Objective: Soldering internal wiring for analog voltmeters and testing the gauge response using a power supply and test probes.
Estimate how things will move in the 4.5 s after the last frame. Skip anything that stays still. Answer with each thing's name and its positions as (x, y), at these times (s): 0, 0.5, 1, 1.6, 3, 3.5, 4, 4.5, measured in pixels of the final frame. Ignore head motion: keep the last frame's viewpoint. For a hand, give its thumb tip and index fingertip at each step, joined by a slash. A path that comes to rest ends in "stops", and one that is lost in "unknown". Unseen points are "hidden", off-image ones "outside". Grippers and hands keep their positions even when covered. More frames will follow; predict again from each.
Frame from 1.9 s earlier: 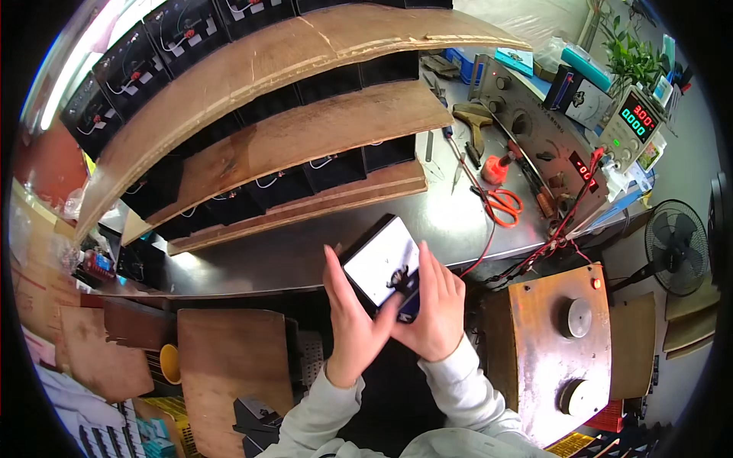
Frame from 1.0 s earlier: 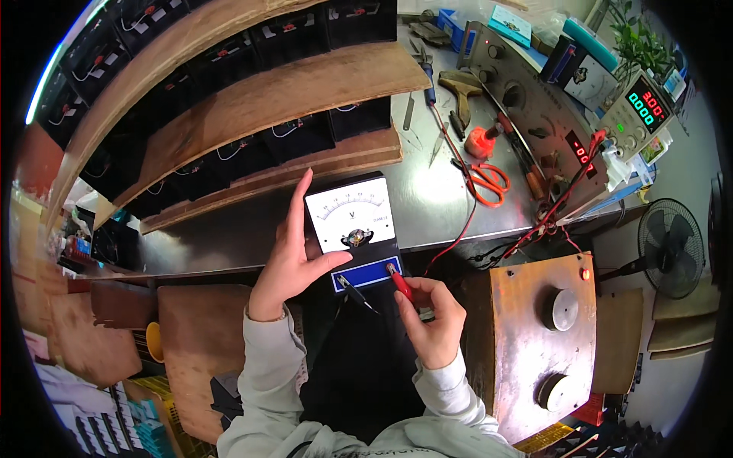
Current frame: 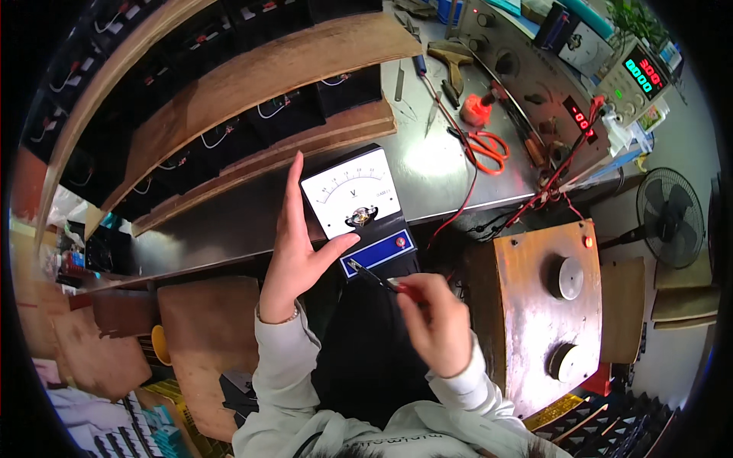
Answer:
analog voltmeter: (359, 210) (357, 209) (190, 368) (244, 370) hidden (233, 372) stops
analog voltmeter: hidden hidden hidden hidden (418, 201) (356, 198) stops
red alligator clip lead: (409, 291) (422, 329) (465, 303) (444, 298) (449, 319) (430, 301) (379, 278) (385, 282)
black alligator clip lead: (369, 275) (405, 320) (453, 298) (430, 293) (437, 312) (416, 293) (366, 260) (363, 267)
left hand: (357, 237)/(301, 158) (362, 235)/(304, 159) (246, 341)/(212, 316) (233, 366)/(237, 355) (364, 287)/(397, 259) (348, 230)/(288, 169) (353, 221)/(308, 134) (353, 226)/(301, 146)
right hand: (401, 296)/(408, 278) (401, 329)/(412, 320) (448, 305)/(456, 301) (421, 299)/(430, 293) (434, 319)/(445, 312) (406, 303)/(421, 296) (375, 270)/(381, 262) (366, 286)/(387, 271)

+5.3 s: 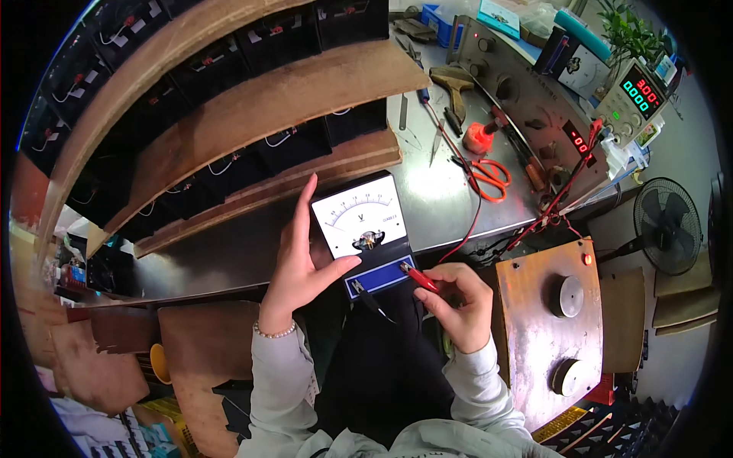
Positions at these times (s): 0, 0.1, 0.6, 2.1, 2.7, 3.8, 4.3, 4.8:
analog voltmeter: (364, 234) (361, 234) (420, 276) (406, 301) (408, 302) (410, 300) (400, 294) (394, 298)
red alligator clip lead: (420, 278) (416, 280) (417, 351) (396, 367) (398, 369) (408, 369) (401, 366) hidden
black alligator clip lead: (368, 300) (363, 302) hidden (429, 349) (431, 351) (441, 348) (434, 351) (421, 356)
left hand: (358, 257)/(313, 176) (357, 258)/(311, 175) (404, 338)/(369, 283) (417, 325)/(433, 301) (407, 317)/(413, 309) (387, 306)/(409, 290) (382, 303)/(377, 297) (404, 334)/(402, 328)
right hand: (414, 292)/(427, 274) (413, 294)/(429, 264) (448, 322)/(412, 264) (442, 295)/(392, 297) (444, 286)/(387, 294) (452, 283)/(390, 287) (455, 290)/(388, 286) (451, 300)/(381, 289)

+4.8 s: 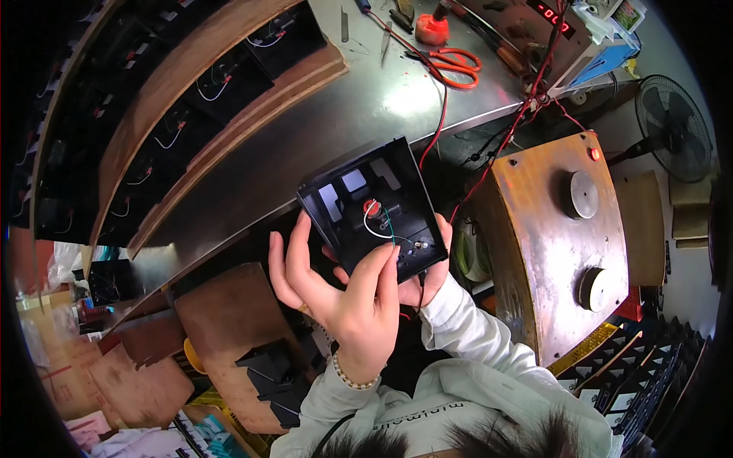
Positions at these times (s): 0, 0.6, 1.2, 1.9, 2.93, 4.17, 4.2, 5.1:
analog voltmeter: (372, 214) (369, 209) (380, 207) (330, 152) (378, 220) (312, 148) stops
red alligator clip lead: hidden hidden hidden (402, 197) (464, 266) (422, 199) (414, 196) (387, 186)
black alligator clip lead: (421, 278) hidden hidden (353, 225) (321, 317) (334, 215) (335, 217) (330, 222)
left hand: (389, 253)/(383, 246) (431, 258)/(414, 231) (417, 295)/(382, 275) (331, 179)/(264, 111) (342, 240)/(323, 185) (309, 175)/(235, 117) (309, 175)/(236, 117) (313, 174)/(251, 109)
right hand: (444, 207)/(361, 207) (442, 226)/(373, 218) (457, 219)/(359, 206) (397, 219)/(416, 183) (438, 272)/(448, 290) (417, 207)/(430, 191) (413, 205)/(425, 191) (384, 196)/(399, 187)

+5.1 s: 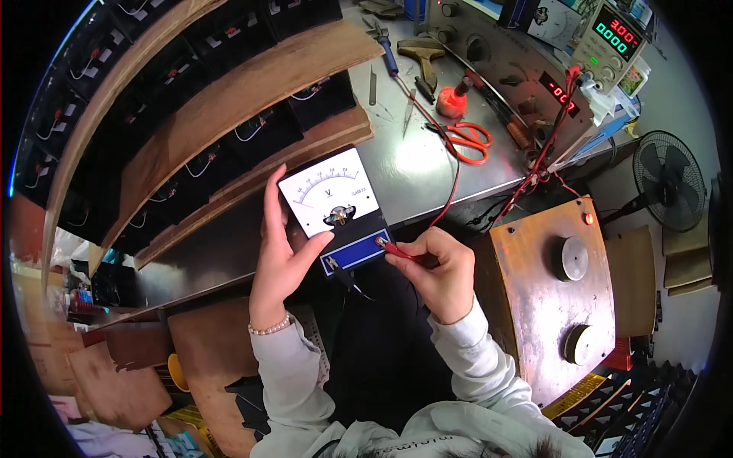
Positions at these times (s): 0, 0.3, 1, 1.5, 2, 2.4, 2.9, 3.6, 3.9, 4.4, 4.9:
analog voltmeter: (336, 210) (343, 214) (318, 206) (290, 315) hidden hidden hidden hidden hidden hidden hidden
analog voltmeter: hidden hidden hidden hidden hidden hidden (43, 164) (44, 169) (32, 172) hidden (57, 152)
analog voltmeter: hidden hidden hidden hidden hidden hidden (68, 110) (68, 110) (68, 110) (113, 47) (112, 62)
red alligator clip lead: (395, 250) (407, 257) (356, 286) (517, 334) (521, 328) (524, 339) (531, 313) (523, 281) (522, 285) (515, 296) (490, 297)
black alligator clip lead: (342, 276) (351, 280) (342, 272) (514, 325) (519, 312) (521, 325) (530, 301) (521, 293) (517, 290) (509, 283) (475, 287)
left hand: (332, 231)/(283, 163) (338, 240)/(283, 168) (321, 231)/(275, 176) (300, 330)/(264, 287) (268, 237)/(286, 251) (324, 238)/(339, 246) (331, 287)/(322, 292) unknown
right hand: (392, 257)/(406, 251) (397, 264)/(411, 252) (352, 291)/(366, 280) (505, 325)/(511, 323) (512, 319)/(520, 317) (517, 329)/(524, 331) (521, 304)/(523, 300) (518, 278)/(522, 272) (517, 279)/(522, 274) (507, 284)/(507, 282) (472, 293)/(476, 283)

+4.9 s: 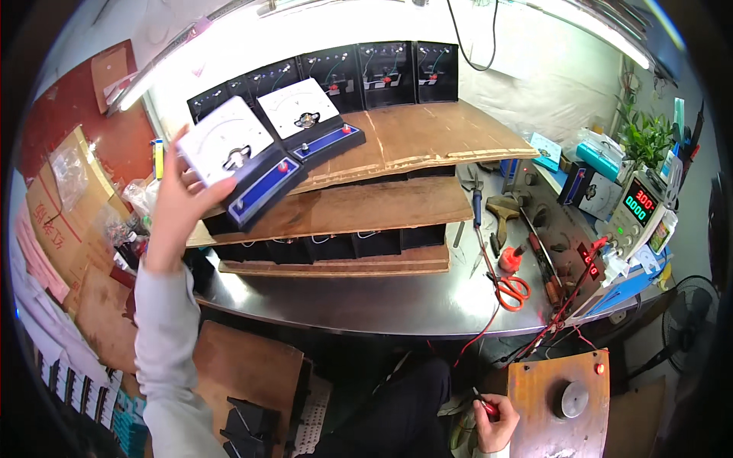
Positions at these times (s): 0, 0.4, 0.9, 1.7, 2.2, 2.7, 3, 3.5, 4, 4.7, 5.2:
analog voltmeter: (238, 160) (400, 313) (411, 312) (410, 307) (419, 322) outside outside outside outside outside (424, 339)
red alligator clip lead: (489, 409) (447, 411) (415, 371) (443, 351) hidden hidden hidden hidden hidden hidden hidden
black alligator clip lead: (480, 398) (434, 402) (403, 356) (400, 355) hidden hidden hidden hidden hidden hidden hidden
left hand: (229, 184)/(186, 130) (392, 335)/(371, 277) (404, 329)/(388, 264) (399, 325)/(385, 260) (406, 346)/(394, 283) (423, 399)/(425, 412) (341, 451)/outside (410, 369)/(415, 377) (403, 351)/(385, 387) (415, 388)/(420, 374) (413, 365)/(390, 307)
right hand: (476, 402)/(482, 396) (428, 408)/(444, 407) (400, 367)/(414, 361) (433, 355)/(445, 347) (393, 362)/(455, 323) outside outside outside outside outside (410, 374)/(466, 335)

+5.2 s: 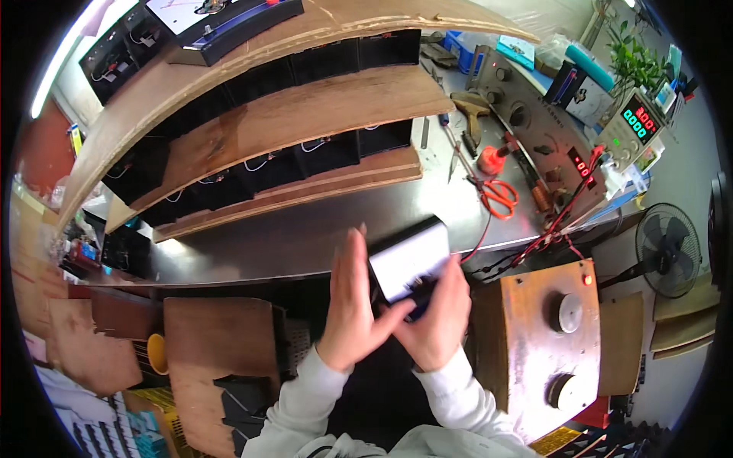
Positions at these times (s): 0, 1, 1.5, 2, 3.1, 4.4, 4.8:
analog voltmeter: (410, 268) (380, 240) (379, 248) (384, 247) (227, 358) (229, 368) (229, 368)
analog voltmeter: (218, 16) (218, 16) (218, 16) (218, 16) (218, 16) (377, 244) (384, 243)
red alligator clip lead: hidden (417, 295) (444, 320) (417, 357) (444, 339) (452, 338) (395, 314)
black alligator clip lead: hidden (376, 307) (370, 314) (398, 351) hidden (436, 330) (381, 301)
left hand: (402, 301)/(362, 234) (367, 268)/(328, 191) (360, 273)/(330, 197) (372, 271)/(339, 198) (244, 357)/(214, 346) (366, 266)/(335, 200) (374, 266)/(340, 191)
right hand: (397, 309)/(461, 256) (412, 310)/(424, 292) (429, 326)/(437, 318) (392, 356)/(405, 349) (426, 342)/(434, 333) (432, 337)/(443, 327) (386, 313)/(395, 304)

